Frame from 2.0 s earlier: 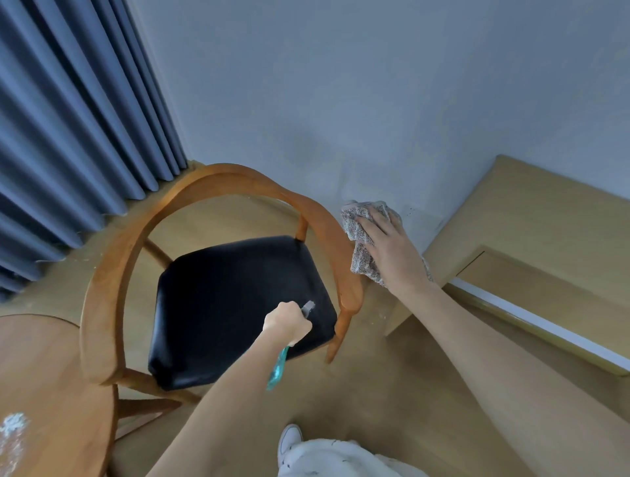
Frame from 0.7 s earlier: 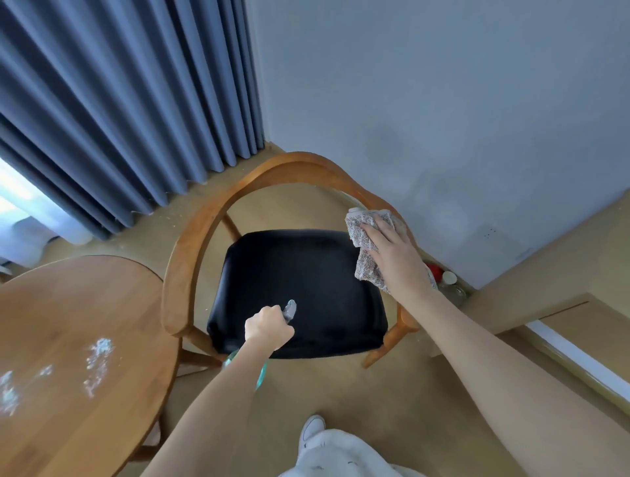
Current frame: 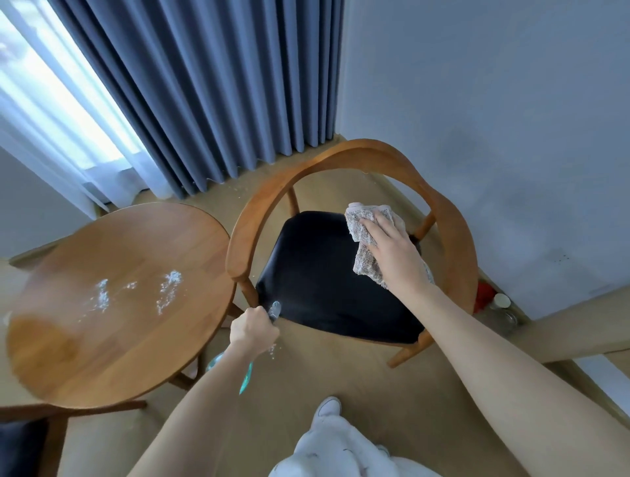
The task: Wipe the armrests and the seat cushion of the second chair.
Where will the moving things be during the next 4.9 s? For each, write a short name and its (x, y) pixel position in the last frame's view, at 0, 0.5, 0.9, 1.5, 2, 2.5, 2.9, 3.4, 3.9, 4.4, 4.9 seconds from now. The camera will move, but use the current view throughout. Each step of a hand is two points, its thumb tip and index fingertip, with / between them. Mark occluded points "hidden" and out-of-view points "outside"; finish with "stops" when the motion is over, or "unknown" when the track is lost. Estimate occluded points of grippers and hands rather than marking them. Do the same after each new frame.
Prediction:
teal spray bottle: (247, 369) (257, 338) (278, 332) (330, 347) (328, 366) (317, 363) (276, 360) (244, 351) (280, 348) (314, 345) (291, 341)
gray-white cleaning cloth: (372, 242) (376, 246) (407, 263) (396, 299) (379, 317) (378, 313) (352, 309) (285, 293) (318, 297) (395, 303) (389, 295)
left hand: (265, 324)/(265, 326) (274, 291)/(273, 289) (300, 279)/(298, 274) (336, 306)/(337, 302) (337, 330)/(337, 322) (326, 328)/(326, 322) (288, 324)/(284, 313) (256, 317)/(256, 312) (288, 315)/(289, 304) (324, 313)/(327, 303) (302, 309)/(302, 301)
right hand: (370, 243)/(365, 219) (373, 243)/(371, 217) (402, 262)/(400, 236) (392, 311)/(387, 289) (368, 320)/(365, 297) (367, 316)/(367, 305) (340, 308)/(344, 298) (273, 298)/(273, 279) (322, 312)/(311, 295) (391, 312)/(388, 296) (381, 296)/(385, 283)

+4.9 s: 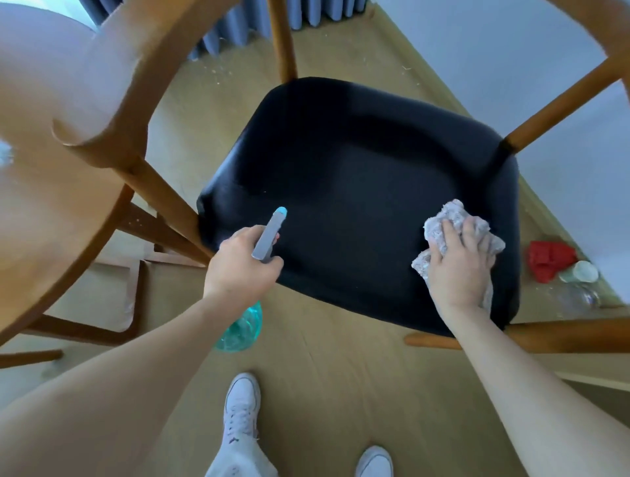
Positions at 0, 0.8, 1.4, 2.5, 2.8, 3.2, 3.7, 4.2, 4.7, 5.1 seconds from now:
teal spray bottle: (243, 322) (150, 304) (245, 294) (274, 210) (230, 218) (204, 261) (181, 355) (242, 443) (261, 395) (218, 387)
gray-white cleaning cloth: (455, 245) (272, 180) (349, 185) (458, 199) (415, 177) (311, 162) (243, 216) (326, 315) (449, 276) (341, 265)
left hand: (276, 255)/(279, 237) (190, 241)/(194, 219) (270, 231)/(277, 207) (310, 159)/(320, 146) (267, 161)/(270, 142) (237, 204)/(236, 178) (193, 277)/(190, 267) (250, 341)/(254, 331) (287, 304)/(286, 283) (254, 304)/(248, 290)
right hand: (438, 246)/(450, 222) (250, 183)/(254, 155) (336, 193)/(330, 166) (439, 197)/(453, 177) (394, 178)/(407, 159) (290, 162)/(295, 140) (239, 229)/(218, 215) (353, 332)/(308, 322) (429, 275)/(434, 255) (321, 275)/(318, 253)

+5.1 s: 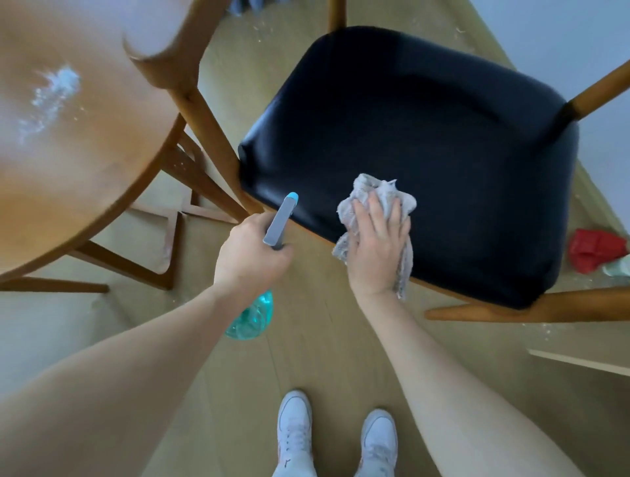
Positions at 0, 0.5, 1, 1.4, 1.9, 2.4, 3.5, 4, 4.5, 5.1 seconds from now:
teal spray bottle: (253, 310) (256, 259) (385, 167) (403, 119) (363, 113) (288, 124) (263, 131) (318, 91) (370, 84) (408, 93)
gray-white cleaning cloth: (375, 219) (392, 191) (542, 134) (564, 154) (492, 102) (368, 65) (309, 70) (358, 47) (412, 52) (483, 75)
left hand: (291, 241)/(285, 227) (301, 177)/(300, 151) (427, 104)/(442, 86) (434, 69)/(445, 50) (395, 67)/(406, 51) (309, 77)/(310, 53) (273, 77)/(274, 58) (340, 43)/(343, 23) (397, 39)/(408, 25) (439, 55)/(459, 32)
right hand: (354, 227)/(353, 206) (382, 203)/(382, 169) (533, 123)/(540, 104) (546, 150)/(563, 131) (470, 109)/(487, 83) (351, 69)/(355, 44) (296, 70)/(290, 70) (360, 49)/(348, 43) (411, 67)/(407, 34) (486, 84)/(483, 60)

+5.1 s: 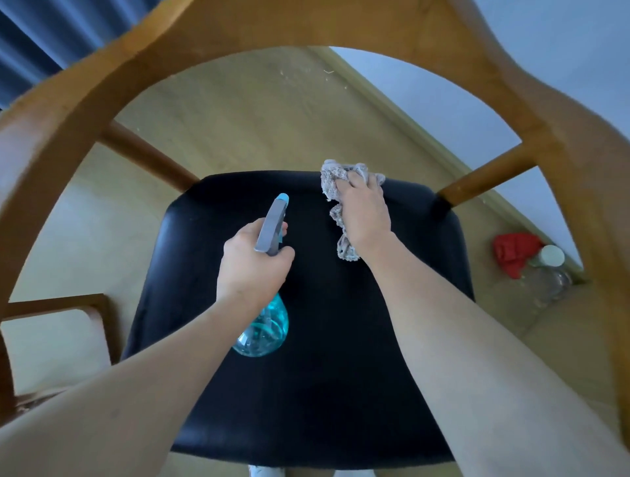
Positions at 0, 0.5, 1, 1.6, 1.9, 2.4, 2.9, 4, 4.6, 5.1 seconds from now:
teal spray bottle: (265, 319) (296, 339) (277, 399) (290, 354) (280, 331) (277, 348) (262, 385) (237, 337) (235, 379) (180, 355)
gray-white cleaning cloth: (348, 195) (434, 226) (450, 285) (387, 204) (363, 209) (396, 221) (443, 278) (343, 218) (395, 246) (293, 214)
left hand: (286, 248)/(294, 229) (321, 266)/(334, 248) (313, 320)/(327, 306) (320, 279)/(330, 264) (306, 257)/(316, 242) (307, 270)/(314, 254) (302, 304)/(313, 288) (268, 257)/(276, 241) (269, 297)/(278, 282) (203, 273)/(211, 257)
right hand: (354, 205)/(342, 179) (447, 231)/(435, 201) (450, 288)/(454, 253) (386, 206)/(381, 173) (346, 220)/(348, 191) (393, 240)/(389, 201) (438, 294)/(442, 254) (348, 240)/(333, 202) (389, 252)/(387, 216) (283, 227)/(275, 200)

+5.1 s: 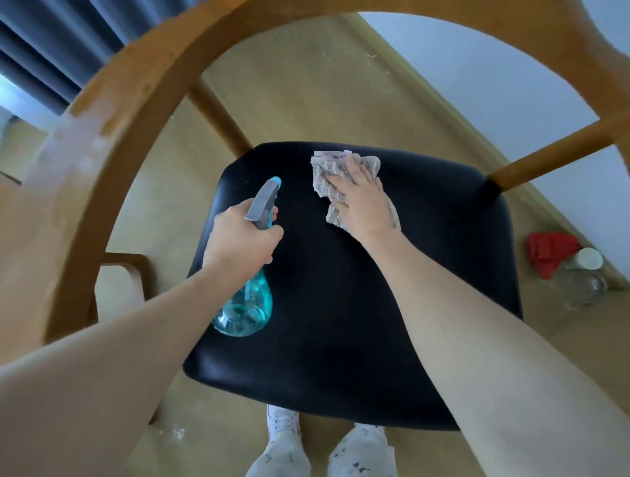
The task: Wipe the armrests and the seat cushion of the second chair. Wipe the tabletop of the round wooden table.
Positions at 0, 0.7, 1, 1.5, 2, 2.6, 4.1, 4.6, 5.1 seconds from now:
teal spray bottle: (246, 298) (249, 393) outside outside outside (344, 374) outside hidden hidden
gray-white cleaning cloth: (345, 186) (356, 293) (366, 373) (420, 443) (448, 347) (441, 210) outside hidden hidden
left hand: (271, 226)/(277, 213) (282, 307)/(293, 290) (300, 405)/(315, 386) outside (337, 453)/(350, 429) (358, 294)/(361, 280) outside unknown
right hand: (336, 197)/(329, 171) (356, 309)/(337, 276) (372, 388)/(345, 358) (432, 458)/(403, 417) (454, 360)/(431, 321) (434, 211)/(427, 186) outside unknown

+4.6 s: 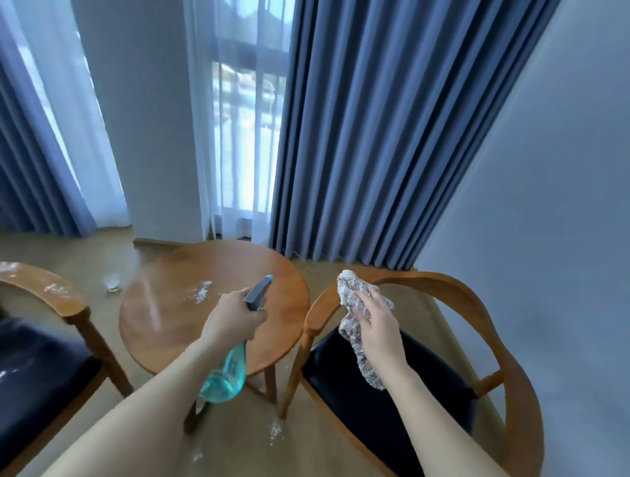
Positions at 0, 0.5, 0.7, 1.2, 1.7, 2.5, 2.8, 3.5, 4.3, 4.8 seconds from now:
teal spray bottle: (228, 366) (149, 453) outside (127, 393) (156, 355) (152, 340) (160, 339) (174, 305) (164, 329) (156, 337)
gray-white cleaning cloth: (358, 316) (310, 318) (283, 334) (257, 294) (272, 274) (268, 263) (271, 267) (262, 260) (259, 265) (255, 265)
left hand: (260, 312)/(264, 308) (182, 370)/(182, 364) (169, 397)/(171, 393) (161, 342)/(163, 340) (177, 310)/(180, 314) (180, 304)/(176, 307) (185, 301)/(183, 307) (187, 275)/(192, 267) (182, 295)/(182, 293) (180, 301)/(176, 300)
right hand: (355, 307)/(353, 286) (303, 308)/(300, 282) (277, 323)/(272, 298) (252, 285)/(252, 269) (268, 267)/(268, 255) (265, 255)/(266, 245) (269, 259)/(270, 250) (259, 252)/(261, 242) (256, 257)/(258, 247) (253, 258)/(255, 248)

